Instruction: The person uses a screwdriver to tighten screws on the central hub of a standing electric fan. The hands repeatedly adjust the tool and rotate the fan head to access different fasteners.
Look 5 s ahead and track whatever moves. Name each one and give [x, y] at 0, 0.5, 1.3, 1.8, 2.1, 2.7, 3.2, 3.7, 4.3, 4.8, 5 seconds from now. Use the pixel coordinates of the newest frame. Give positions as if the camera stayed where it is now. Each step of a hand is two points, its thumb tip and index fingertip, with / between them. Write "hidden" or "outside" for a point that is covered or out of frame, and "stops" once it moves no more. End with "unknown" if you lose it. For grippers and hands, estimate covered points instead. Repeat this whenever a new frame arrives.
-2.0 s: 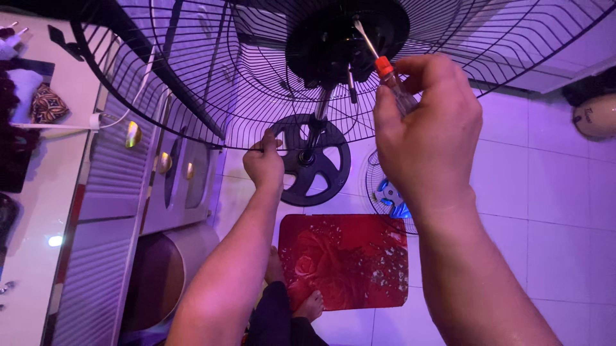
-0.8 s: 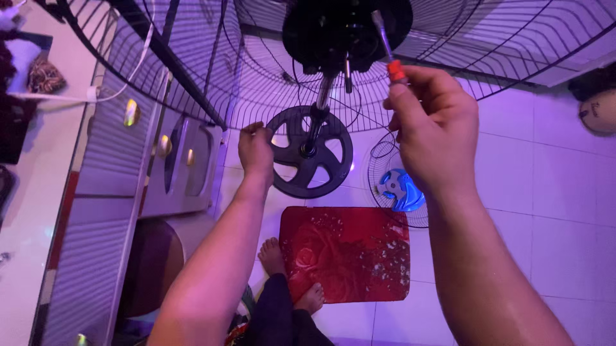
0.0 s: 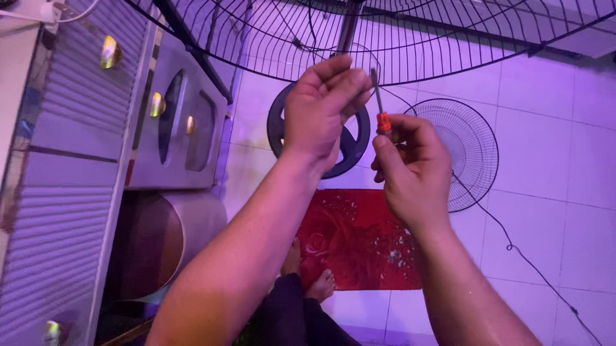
screwdriver with orange and clear handle: [383, 123] [391, 80] [387, 56] [388, 53] [385, 72] [420, 197] [348, 229] [322, 214] [347, 183] [375, 193] [381, 194]
small metal screw: [371, 70] [380, 9] outside outside [338, 80] [296, 165] [280, 198] hidden hidden [363, 152] [368, 147]
left hand: [354, 76]/[347, 61] [367, 20]/[367, 0] outside outside [355, 3]/[369, 3] [279, 186]/[279, 183] [277, 212]/[270, 206] [274, 208]/[273, 208] [322, 165]/[324, 160] [357, 156]/[361, 151] [362, 150]/[367, 146]
right hand: [379, 139]/[386, 125] [387, 95]/[392, 77] [384, 72]/[388, 55] [385, 69]/[386, 58] [384, 81]/[386, 69] [416, 204]/[418, 199] [347, 233]/[350, 228] [323, 219]/[325, 213] [346, 190]/[348, 181] [375, 204]/[383, 188] [382, 205]/[390, 189]

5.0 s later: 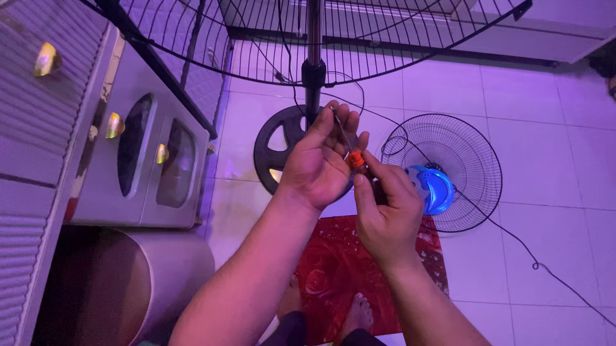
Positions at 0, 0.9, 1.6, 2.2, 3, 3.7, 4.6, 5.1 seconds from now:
screwdriver with orange and clear handle: [356, 160] [356, 43] outside outside outside outside outside outside
small metal screw: [332, 108] outside hidden hidden hidden hidden hidden hidden
left hand: [326, 113]/[331, 107] outside outside outside outside outside outside outside
right hand: [361, 175]/[366, 150] [359, 60]/[361, 44] outside outside outside outside outside outside

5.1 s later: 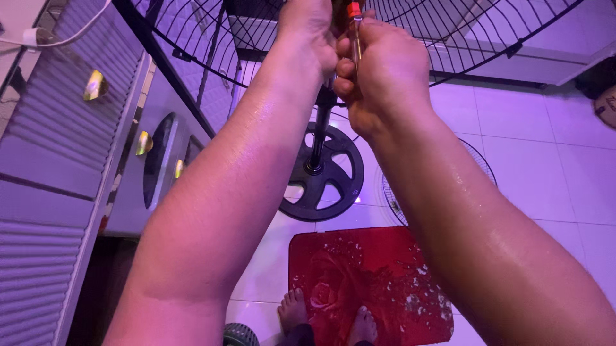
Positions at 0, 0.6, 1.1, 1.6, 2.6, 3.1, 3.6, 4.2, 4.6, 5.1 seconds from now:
right hand: [366, 21]/[352, 24] [368, 24]/[356, 35] [371, 20]/[355, 24] [371, 23]/[355, 30] [365, 22]/[364, 32] [367, 21]/[355, 33] [368, 14]/[357, 27] [354, 24]/[362, 29] [355, 20]/[355, 34] [353, 35]/[365, 37]

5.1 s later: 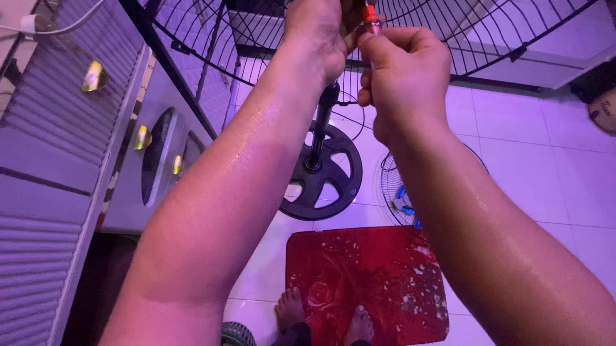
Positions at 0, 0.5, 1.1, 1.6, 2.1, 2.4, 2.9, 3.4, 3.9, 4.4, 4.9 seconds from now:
screwdriver with orange and clear handle: [371, 15] [368, 7] [370, 8] [372, 7] [373, 8] [375, 8] [376, 13] [371, 13] [312, 128] [75, 192] outside
left hand: outside outside outside outside outside outside outside outside/[372, 1] [305, 118]/[317, 111] outside outside
right hand: [366, 34]/[377, 36] [363, 34]/[378, 30] [381, 16]/[371, 31] [380, 20]/[370, 36] [384, 20]/[376, 45] [376, 28]/[380, 41] [386, 28]/[372, 46] [380, 30]/[365, 47] [303, 154]/[306, 150] [55, 217]/[70, 194] outside

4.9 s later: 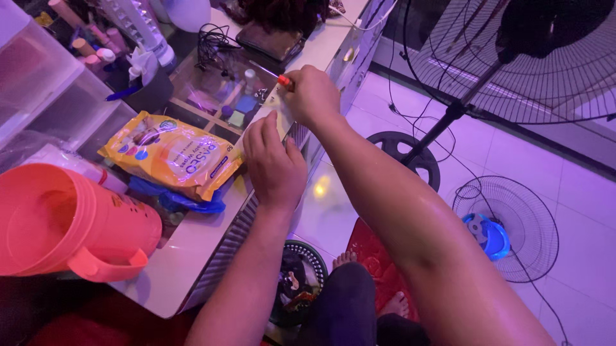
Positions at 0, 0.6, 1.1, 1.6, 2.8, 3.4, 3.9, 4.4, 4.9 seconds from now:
screwdriver with orange and clear handle: [285, 82] [422, 124] [566, 158] [569, 129] [568, 120] [568, 107] [571, 101] [569, 100] [575, 99]
small metal screw: hidden hidden [533, 145] [565, 89] [554, 88] [553, 82] [554, 77] stops
left hand: [290, 141]/[272, 112] [366, 133]/[377, 135] [524, 137]/[523, 142] [558, 88]/[564, 92] [546, 88]/[556, 91] [550, 79]/[557, 85] stops
right hand: [284, 89]/[284, 82] [391, 126]/[396, 123] [532, 156]/[540, 144] [561, 140]/[571, 125] [566, 127]/[566, 118] [566, 113]/[564, 115] [572, 107]/[566, 109] [574, 106]/[564, 110] [580, 104]/[569, 108]

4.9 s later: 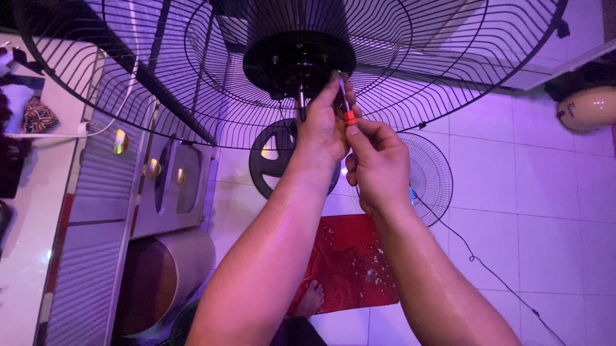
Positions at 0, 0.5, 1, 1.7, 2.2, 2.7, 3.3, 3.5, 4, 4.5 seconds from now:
left hand: [334, 74]/[344, 77] [331, 77]/[342, 77] [333, 76]/[346, 78] [328, 74]/[341, 77] [327, 74]/[340, 84] [328, 81]/[337, 92] [328, 77]/[340, 87] [326, 78]/[340, 86] [334, 82]/[343, 87] [333, 81]/[345, 85]
right hand: [352, 127]/[351, 126] [354, 127]/[349, 126] [351, 128]/[360, 117] [350, 122]/[357, 119] [351, 120]/[356, 119] [354, 121]/[353, 125] [360, 118]/[352, 123] stops

